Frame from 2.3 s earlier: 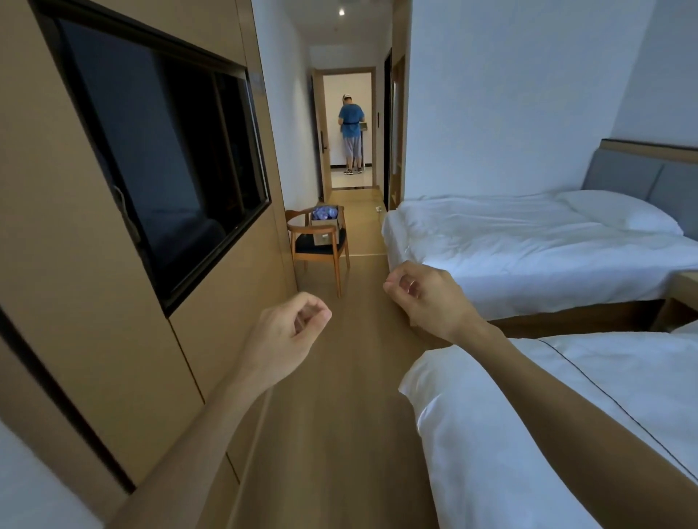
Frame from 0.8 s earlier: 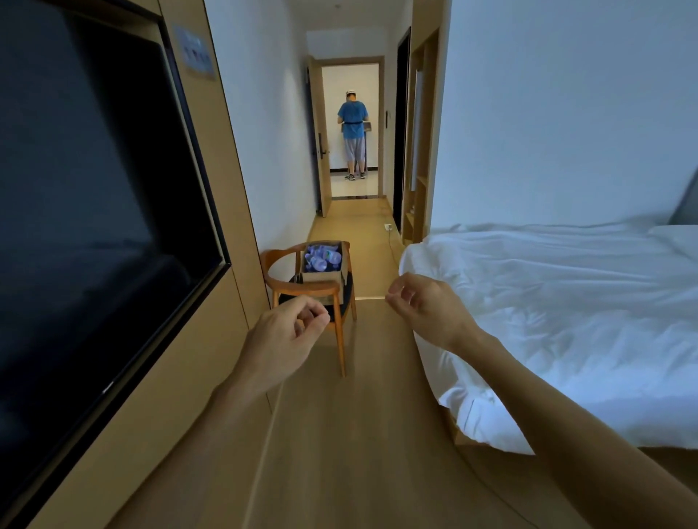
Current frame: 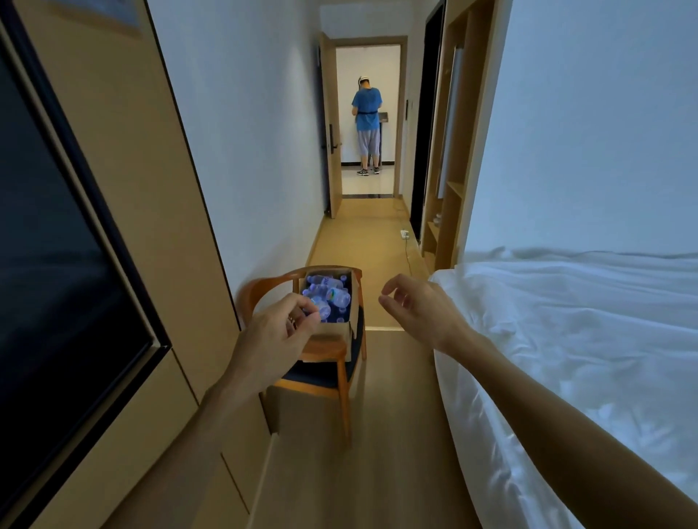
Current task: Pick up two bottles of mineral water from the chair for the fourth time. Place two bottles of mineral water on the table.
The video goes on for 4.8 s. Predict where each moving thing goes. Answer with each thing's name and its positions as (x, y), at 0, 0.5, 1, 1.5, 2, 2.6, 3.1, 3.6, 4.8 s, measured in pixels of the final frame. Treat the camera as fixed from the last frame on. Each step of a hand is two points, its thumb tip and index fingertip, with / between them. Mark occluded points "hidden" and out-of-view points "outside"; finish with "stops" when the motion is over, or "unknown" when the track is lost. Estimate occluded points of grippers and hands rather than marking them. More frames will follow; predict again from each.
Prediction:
clear water bottle with blue label: (320, 308) (320, 308) (320, 308) (320, 308) (320, 308) (320, 308) (318, 311) (321, 314) (317, 279)
clear water bottle with blue label: (336, 296) (336, 296) (336, 296) (336, 296) (336, 296) (336, 296) (333, 296) (335, 296) (332, 266)
left hand: (318, 313)/(318, 312) (316, 238)/(316, 238) (331, 227)/(331, 229) (318, 247)/(319, 247) (307, 269)/(309, 271) (307, 285)/(306, 288) (308, 285)/(306, 290) (323, 287)/(318, 289) (309, 265)/(309, 267)
right hand: (379, 296)/(382, 294) (352, 238)/(355, 238) (358, 224)/(358, 225) (343, 234)/(343, 236) (324, 260)/(326, 263) (312, 279)/(309, 283) (314, 279)/(320, 280) (328, 276)/(332, 276) (323, 257)/(325, 258)

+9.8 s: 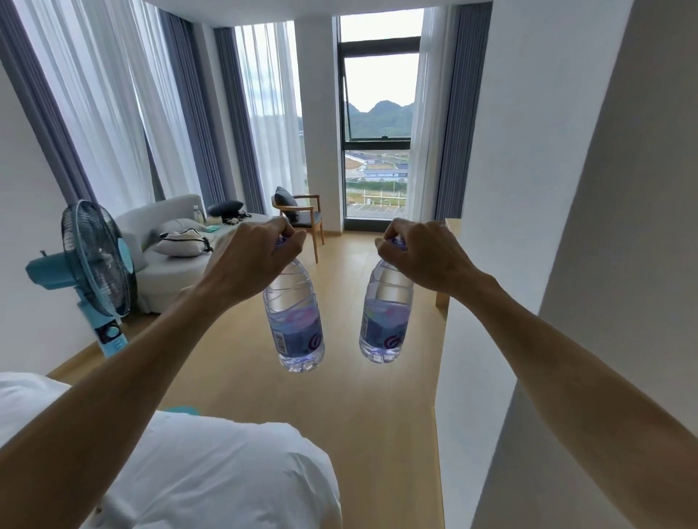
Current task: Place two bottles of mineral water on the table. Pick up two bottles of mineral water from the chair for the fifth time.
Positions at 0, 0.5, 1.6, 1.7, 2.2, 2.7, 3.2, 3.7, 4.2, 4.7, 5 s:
clear water bottle with blue label: (293, 311) (312, 245) (353, 198) (359, 194) (387, 185) (415, 172) (449, 174) (474, 187) (488, 194) stops
clear water bottle with blue label: (386, 307) (363, 244) (379, 201) (384, 196) (409, 190) (434, 178) (463, 182) (485, 197) (490, 201) stops
left hand: (304, 230)/(289, 245) (319, 193)/(309, 203) (360, 176)/(354, 181) (364, 174)/(358, 178) (392, 167)/(388, 173) (423, 161)/(419, 165) (457, 167)/(454, 170) (484, 186)/(482, 188) (497, 196)/(495, 198) stops
right hand: (378, 238)/(388, 242) (357, 204)/(366, 209) (377, 181)/(383, 184) (381, 178)/(387, 181) (408, 175)/(413, 179) (437, 166)/(441, 169) (467, 173)/(471, 176) (490, 191)/(492, 194) (495, 197)/(496, 199) stops

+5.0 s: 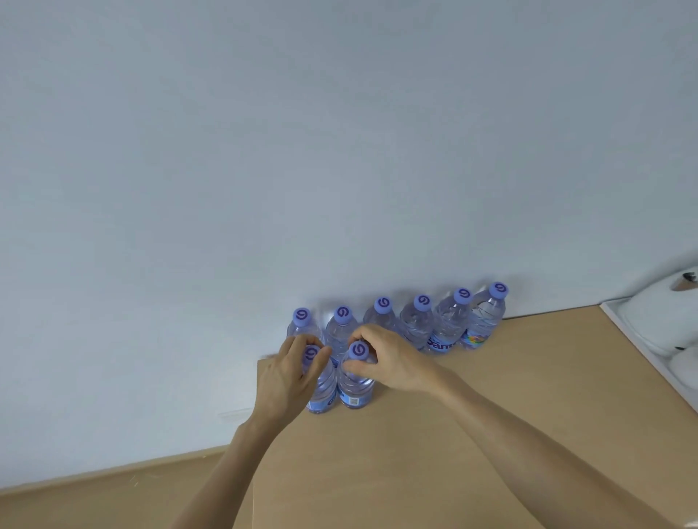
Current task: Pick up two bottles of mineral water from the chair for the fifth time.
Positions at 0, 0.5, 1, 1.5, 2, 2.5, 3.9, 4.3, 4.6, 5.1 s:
clear water bottle with blue label: (320, 384) (357, 397) (357, 397) hidden hidden hidden hidden hidden hidden hidden
left hand: (325, 348)/(316, 350) (347, 348)/(351, 344) (678, 362)/(694, 370) outside unknown
right hand: (344, 365)/(354, 350) (409, 358)/(406, 343) outside outside unknown

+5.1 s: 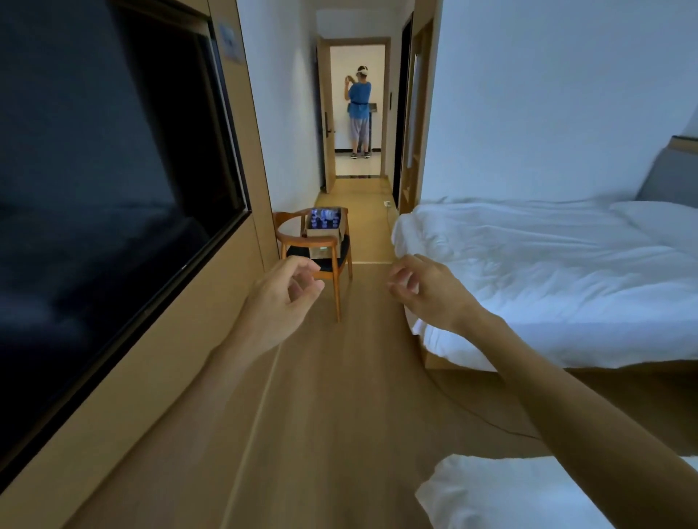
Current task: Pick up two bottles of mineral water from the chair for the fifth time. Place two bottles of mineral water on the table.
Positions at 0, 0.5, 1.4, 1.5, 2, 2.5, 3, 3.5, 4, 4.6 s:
left hand: (321, 283)/(321, 271) (335, 212)/(336, 206) (329, 168)/(330, 166) (330, 164)/(330, 162) (335, 162)/(335, 161) (332, 165)/(333, 165) (319, 173)/(320, 173) (314, 191)/(314, 192) (319, 203)/(313, 205) (323, 202)/(319, 203)
right hand: (392, 284)/(391, 279) (374, 218)/(374, 213) (355, 179)/(355, 178) (354, 176)/(354, 174) (356, 169)/(356, 169) (348, 170)/(348, 170) (335, 178)/(335, 178) (328, 193)/(328, 194) (333, 205)/(331, 208) (335, 209)/(331, 211)

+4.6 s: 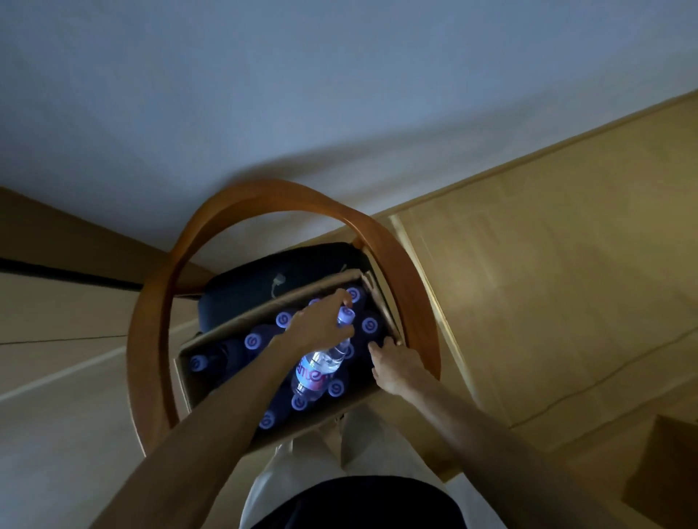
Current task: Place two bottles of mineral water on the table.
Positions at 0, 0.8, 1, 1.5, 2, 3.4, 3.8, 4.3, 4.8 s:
clear Ganten water bottle: (322, 361) (293, 370) (285, 368) (144, 377) outside hidden hidden hidden hidden
clear Ganten water bottle: (373, 362) (368, 363) (368, 367) (281, 357) outside hidden hidden hidden hidden
left hand: (349, 329)/(346, 309) (298, 330)/(287, 332) (280, 332)/(265, 342) (137, 325)/(121, 325) outside unknown
right hand: (375, 366)/(373, 345) (368, 370)/(367, 357) (370, 370)/(365, 360) (276, 337)/(282, 332) outside unknown

